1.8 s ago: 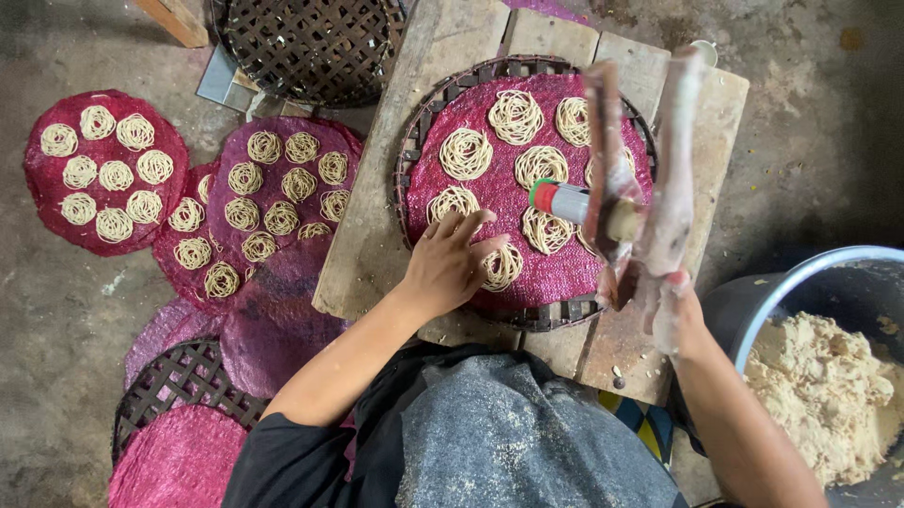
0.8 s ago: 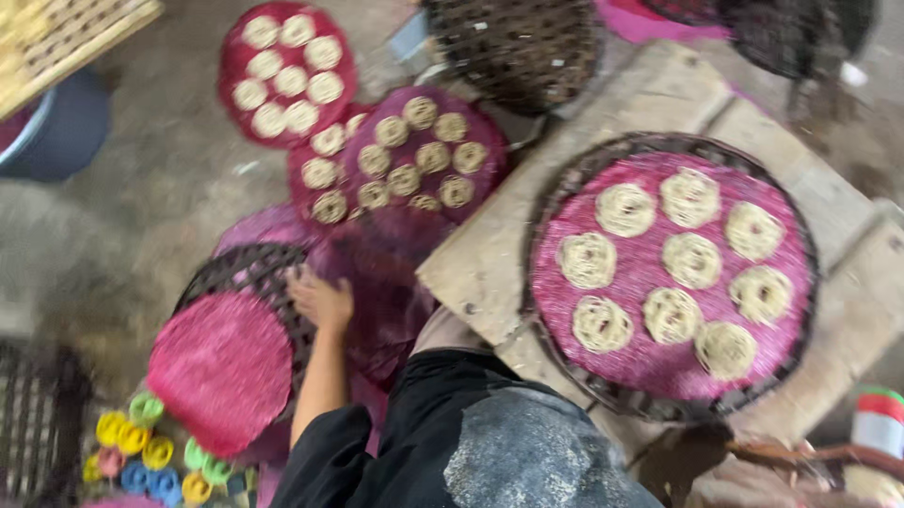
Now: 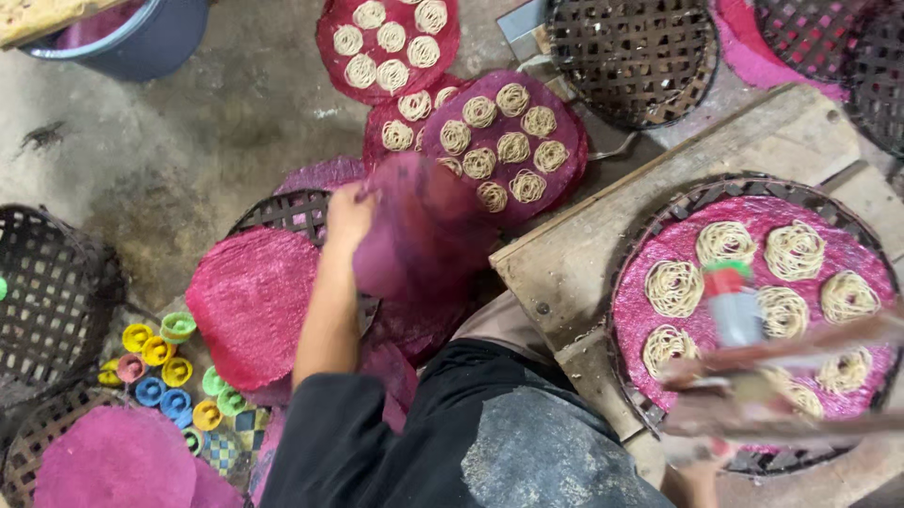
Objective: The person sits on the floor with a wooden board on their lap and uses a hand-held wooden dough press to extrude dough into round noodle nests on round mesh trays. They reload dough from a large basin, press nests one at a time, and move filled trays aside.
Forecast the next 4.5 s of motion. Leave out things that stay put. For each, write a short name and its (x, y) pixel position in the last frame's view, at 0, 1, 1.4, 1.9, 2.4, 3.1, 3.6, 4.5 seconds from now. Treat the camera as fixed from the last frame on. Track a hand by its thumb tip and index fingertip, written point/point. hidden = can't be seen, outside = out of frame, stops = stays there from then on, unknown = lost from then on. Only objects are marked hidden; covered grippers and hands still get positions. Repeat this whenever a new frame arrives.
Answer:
wooden dough press: (770, 388) outside outside (787, 423) (766, 369) (787, 344) (795, 336) (798, 268)
purple printed mesh sheet: (421, 233) (846, 374) (760, 372) stops
left hand: (387, 187)/(381, 185) (785, 255)/(797, 217) (691, 276)/(704, 232) (749, 208)/(810, 264) (689, 189)/(722, 235) (713, 168)/(763, 215) (702, 287)/(714, 279) (722, 101)/(758, 150)
right hand: (752, 483)/(761, 405) outside outside (814, 468)/(747, 480) (793, 414)/(779, 473) (814, 399)/(792, 404) (819, 395)/(797, 374) (826, 309)/(804, 361)

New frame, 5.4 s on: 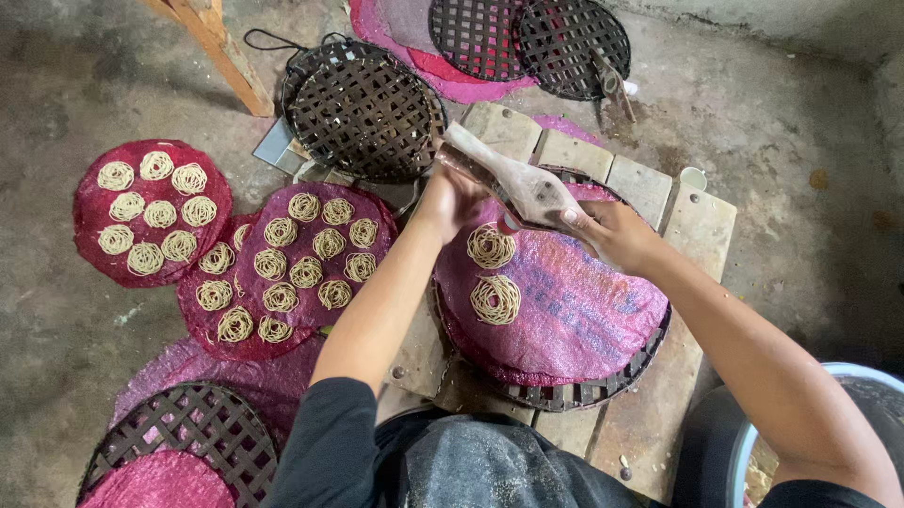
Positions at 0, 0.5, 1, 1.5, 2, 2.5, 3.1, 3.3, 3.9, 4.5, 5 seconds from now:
wooden dough press: (531, 195) (561, 180) (548, 399) (630, 457) (829, 507) (823, 475) (810, 472) (798, 460) outside stops
left hand: (433, 138)/(482, 160) (493, 202)/(482, 187) (617, 436)/(599, 437) (562, 412)/(573, 404) (737, 501)/(743, 501) outside/(802, 484) (799, 507)/(832, 431) (771, 491)/(810, 454) outside outside/(903, 488) outside/(897, 494)
right hand: (563, 216)/(563, 215) (586, 211)/(579, 214) (616, 455)/(641, 369) outside outside outside outside outside outside outside outside

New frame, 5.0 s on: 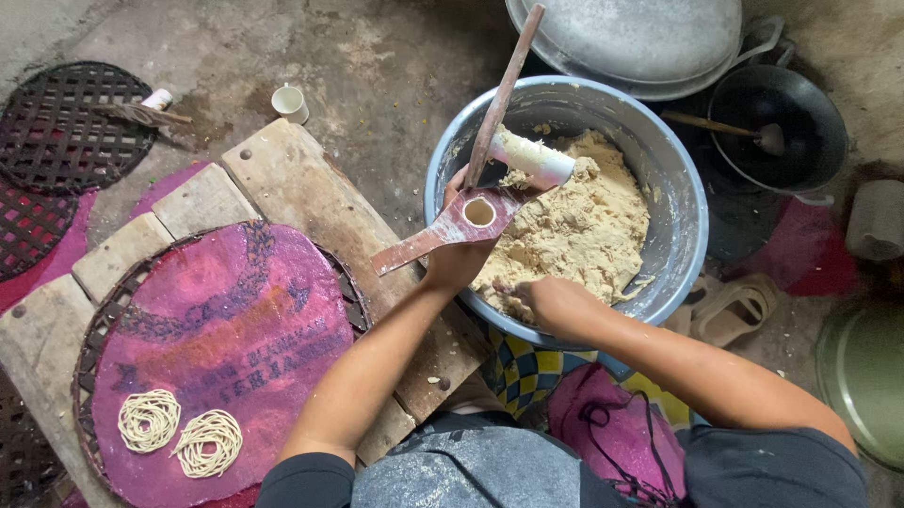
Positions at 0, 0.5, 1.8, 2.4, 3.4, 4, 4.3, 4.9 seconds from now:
wooden dough press: (483, 203) (477, 220) (426, 173) (413, 229) (409, 265) (220, 430) (189, 413) (266, 270)
purple printed mesh sheet: (223, 360) (223, 360) (223, 360) (223, 360) (223, 360) (223, 360) (223, 360) (228, 304)
round dark woven tray: (222, 367) (222, 367) (222, 367) (222, 367) (222, 367) (222, 367) (222, 367) (231, 315)
long wooden spatula: (525, 294) (576, 247) (506, 215) (551, 214) (575, 193) stops
left hand: (506, 220)/(474, 169) (479, 245)/(470, 192) (439, 198)/(413, 152) (435, 266)/(430, 208) (408, 342)/(405, 277) (286, 432)/(266, 391) (168, 464)/(151, 429) (68, 478)/(15, 461)
right hand: (534, 306)/(529, 303) (592, 258)/(572, 261) (512, 250)/(497, 237) (518, 256)/(523, 236) (471, 199)/(399, 150) (224, 459)/(127, 458) (279, 449)/(246, 411) (339, 333)/(329, 300)

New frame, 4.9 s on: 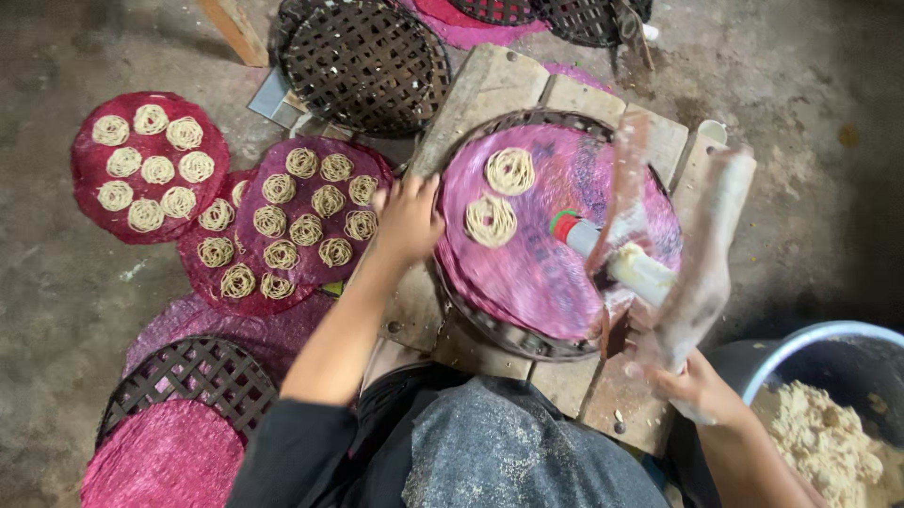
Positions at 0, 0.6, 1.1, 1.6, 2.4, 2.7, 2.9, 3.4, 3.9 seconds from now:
wooden dough press: (653, 275) (584, 243) (557, 223) (561, 217) (617, 209) (685, 257) (721, 297) (778, 355) outside
left hand: (433, 213)/(432, 172) (475, 146)/(518, 122) (451, 114)/(473, 115) (461, 111)/(481, 112) (499, 235)/(506, 194) (522, 280)/(503, 216) (529, 280)/(528, 225) (535, 276)/(545, 260) (768, 293)/(800, 262)
right hand: (646, 372)/(639, 331) (651, 266)/(587, 303) (606, 250)/(602, 278) (607, 242)/(609, 298) (645, 255)/(628, 251) (707, 325)/(672, 275) (731, 371)/(670, 312) (782, 436)/(720, 347) outside/(833, 407)

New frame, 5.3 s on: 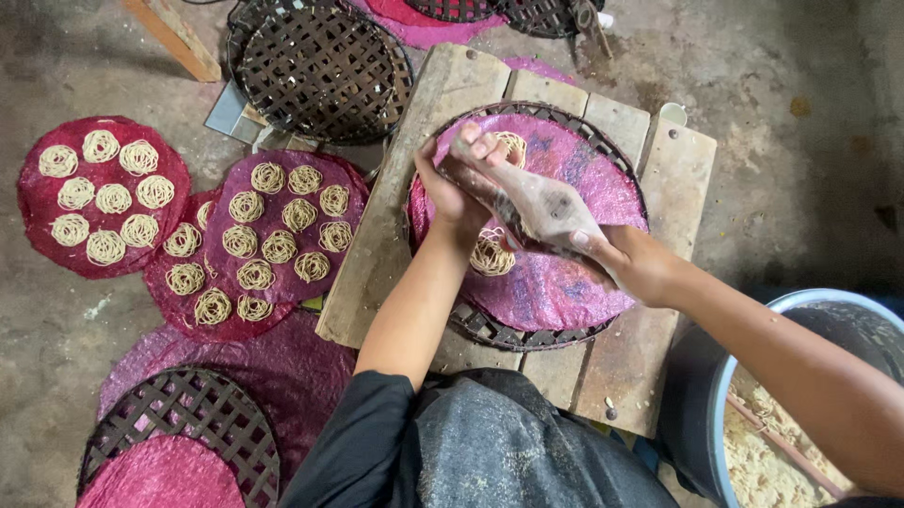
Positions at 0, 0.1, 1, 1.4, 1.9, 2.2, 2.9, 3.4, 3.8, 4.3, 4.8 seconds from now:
wooden dough press: (544, 212) (539, 206) (580, 232) (572, 275) (571, 266) (597, 271) (631, 253) (656, 278) (665, 274) stops
left hand: (416, 135)/(466, 144) (421, 118)/(468, 129) (464, 191)/(502, 164) (463, 174)/(495, 205) (461, 164)/(499, 196) (493, 180)/(525, 204) (546, 247)/(555, 223) (568, 168)/(592, 199) (571, 166)/(598, 202) (587, 166)/(612, 197) (618, 223)/(623, 247)
right hand: (573, 235)/(597, 271) (572, 231)/(593, 264) (623, 266)/(603, 301) (609, 307)/(621, 342) (604, 292)/(618, 332) (635, 297)/(650, 331) (658, 289)/(646, 271) (685, 303)/(682, 331) (696, 300)/(695, 329) (706, 299)/(699, 307) (703, 306)/(703, 293)

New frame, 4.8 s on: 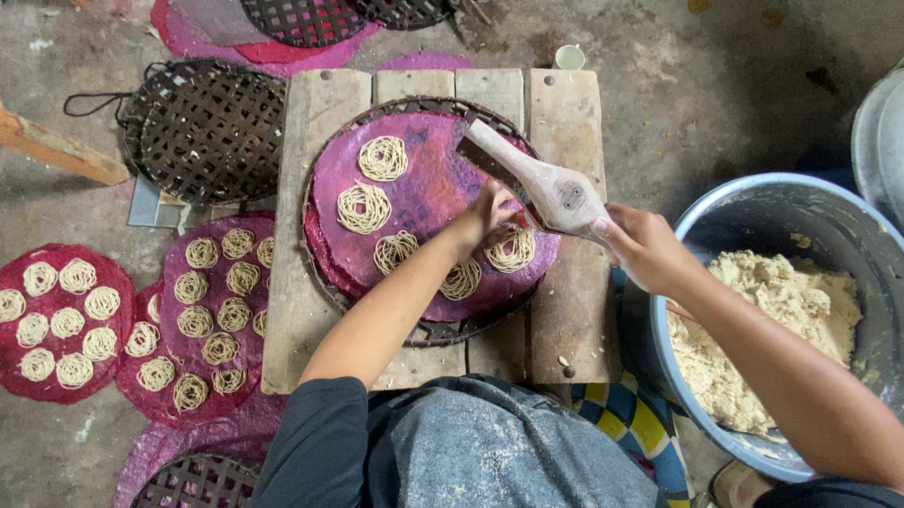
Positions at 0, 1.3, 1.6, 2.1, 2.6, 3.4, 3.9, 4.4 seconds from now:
wooden dough press: (559, 198) (647, 207) (648, 205) (646, 204) (559, 287) (556, 409) (712, 338) (727, 258)
long wooden spatula: (681, 310) (681, 310) (681, 310) (681, 310) (681, 310) (681, 310) (681, 310) (736, 353)
left hand: (496, 170)/(522, 191) (479, 238)/(492, 221) (485, 238)/(499, 218) (502, 235)/(521, 215) (517, 298)/(529, 272) (517, 409)/(549, 370) (659, 285)/(663, 297) (736, 295)/(741, 271)
right hand: (596, 222)/(603, 209) (680, 248)/(636, 239) (680, 248)/(637, 241) (678, 247)/(633, 239) (579, 339)/(590, 303) (657, 454)/(624, 435) (866, 454)/(901, 440) (779, 373)/(786, 365)

